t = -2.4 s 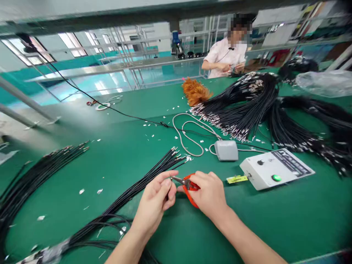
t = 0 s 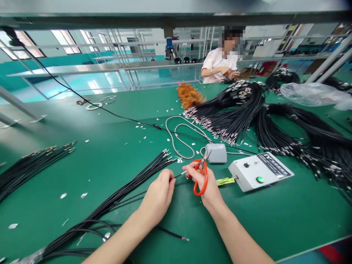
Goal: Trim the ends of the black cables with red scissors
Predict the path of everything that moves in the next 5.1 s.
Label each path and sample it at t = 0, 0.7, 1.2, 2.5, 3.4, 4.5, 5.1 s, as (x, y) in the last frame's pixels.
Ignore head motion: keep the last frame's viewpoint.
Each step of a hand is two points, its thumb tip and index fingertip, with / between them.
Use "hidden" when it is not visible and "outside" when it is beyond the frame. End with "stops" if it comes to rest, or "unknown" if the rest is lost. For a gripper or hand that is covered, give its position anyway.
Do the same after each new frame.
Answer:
red scissors: (201, 172) (190, 181) (192, 180) (201, 183) (188, 210) (193, 210) (197, 210)
black cable: (175, 177) (166, 181) (172, 182) (167, 187) (172, 205) (179, 232) (174, 240)
left hand: (173, 178)/(175, 182) (171, 181)/(174, 185) (171, 185)/(174, 189) (173, 187)/(176, 192) (168, 208)/(174, 210) (173, 231)/(180, 239) (167, 237)/(176, 243)
right hand: (186, 166)/(189, 169) (176, 182)/(179, 179) (179, 180)/(183, 177) (181, 185)/(186, 185) (179, 226)/(183, 213) (189, 235)/(186, 218) (182, 243)/(189, 220)

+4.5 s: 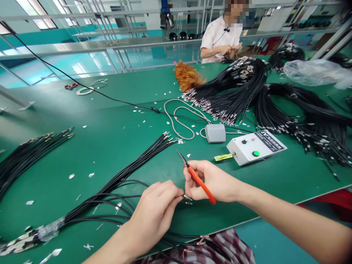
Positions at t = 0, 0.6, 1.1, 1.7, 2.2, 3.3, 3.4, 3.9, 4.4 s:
red scissors: (195, 178) (199, 178) (210, 216) (200, 204) (199, 204) (195, 201) (194, 204) (198, 198) (214, 175)
black cable: (183, 196) (179, 201) (171, 184) (172, 184) (172, 184) (181, 207) (183, 212) (185, 222) (172, 199)
left hand: (178, 196)/(184, 201) (173, 199)/(181, 203) (169, 185)/(174, 190) (171, 187)/(173, 192) (172, 188)/(174, 194) (178, 208)/(188, 211) (179, 211)/(188, 216) (174, 219)/(185, 225) (175, 199)/(182, 201)
right hand: (192, 197)/(189, 184) (186, 202)/(191, 185) (190, 218)/(210, 219) (178, 210)/(197, 215) (177, 204)/(194, 218) (189, 207)/(194, 207) (190, 211)/(196, 211) (193, 230)/(193, 208) (200, 192)/(203, 183)

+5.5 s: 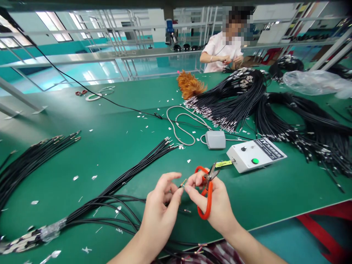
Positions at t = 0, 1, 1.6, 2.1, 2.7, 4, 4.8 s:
red scissors: (206, 187) (191, 191) (192, 192) (203, 176) (214, 175) (198, 173) (184, 166)
black cable: (179, 188) (172, 186) (173, 188) (182, 188) (174, 219) stops
black cable: hidden hidden hidden hidden hidden (172, 181) (165, 165)
left hand: (181, 189)/(184, 181) (174, 183)/(177, 177) (177, 186)/(180, 179) (179, 186)/(179, 171) (142, 217)/(142, 223) (174, 182)/(178, 185) (170, 164)/(166, 169)
right hand: (186, 187)/(198, 188) (179, 190)/(193, 191) (182, 190)/(197, 194) (198, 159)/(195, 180) (207, 163)/(204, 176) (182, 173)/(184, 175) (169, 168)/(174, 164)

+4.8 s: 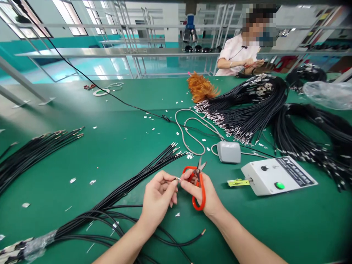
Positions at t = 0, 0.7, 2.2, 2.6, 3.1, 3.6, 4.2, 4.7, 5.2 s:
red scissors: (196, 183) (196, 182) (196, 184) (200, 184) (200, 182) (205, 182) (202, 182) (204, 182) (205, 181)
black cable: (174, 180) (176, 184) (176, 186) (175, 184) (176, 183) (176, 185) (179, 182) (177, 187) (179, 183)
left hand: (181, 180)/(174, 184) (181, 181)/(181, 189) (182, 186)/(181, 193) (180, 185)/(180, 192) (180, 182)/(180, 191) (180, 187)/(183, 189) (184, 181)/(180, 190) (183, 187)/(183, 193) (184, 184)/(181, 191)
right hand: (179, 185)/(185, 179) (182, 182)/(184, 180) (183, 188)/(184, 185) (184, 182)/(185, 181) (184, 184)/(188, 178) (185, 185)/(193, 180) (182, 185)/(188, 179) (185, 183)/(193, 179) (186, 181)/(191, 178)

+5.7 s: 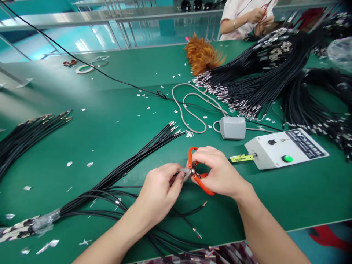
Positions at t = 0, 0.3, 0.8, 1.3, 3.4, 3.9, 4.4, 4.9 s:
red scissors: (196, 173) (204, 162) (193, 175) (197, 177) hidden (195, 176) (199, 171) (203, 166)
black cable: (176, 175) (178, 172) (164, 154) (172, 164) (174, 163) (170, 161) (173, 163) (166, 157)
left hand: (183, 174)/(184, 186) (186, 171)/(187, 180) (169, 155)/(167, 160) (178, 165)/(177, 170) (176, 161)/(176, 169) (175, 158)/(176, 167) (179, 162)/(179, 171) (169, 156)/(169, 163)
right hand: (193, 172)/(191, 173) (188, 167)/(192, 165) (175, 177)/(194, 177) (176, 180)/(193, 184) unknown

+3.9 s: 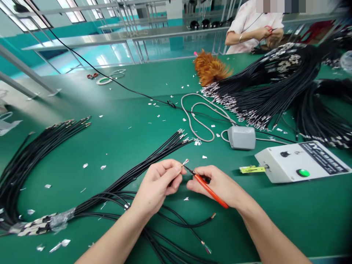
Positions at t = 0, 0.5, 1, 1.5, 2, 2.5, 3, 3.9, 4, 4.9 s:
red scissors: (205, 184) (208, 179) (212, 175) (216, 170) (216, 169) (214, 168) (214, 170) (215, 171) (215, 171) (209, 172)
black cable: (180, 167) (184, 170) (177, 163) (187, 171) (188, 170) (189, 183) (187, 171) (188, 171) (188, 171) (181, 166)
left hand: (186, 165)/(186, 174) (189, 168)/(189, 178) (180, 162)/(180, 169) (192, 172)/(189, 178) (194, 168)/(192, 178) (195, 181)/(191, 191) (196, 171)/(186, 177) (196, 169)/(193, 179) (196, 168)/(193, 179) (187, 163)/(188, 161)

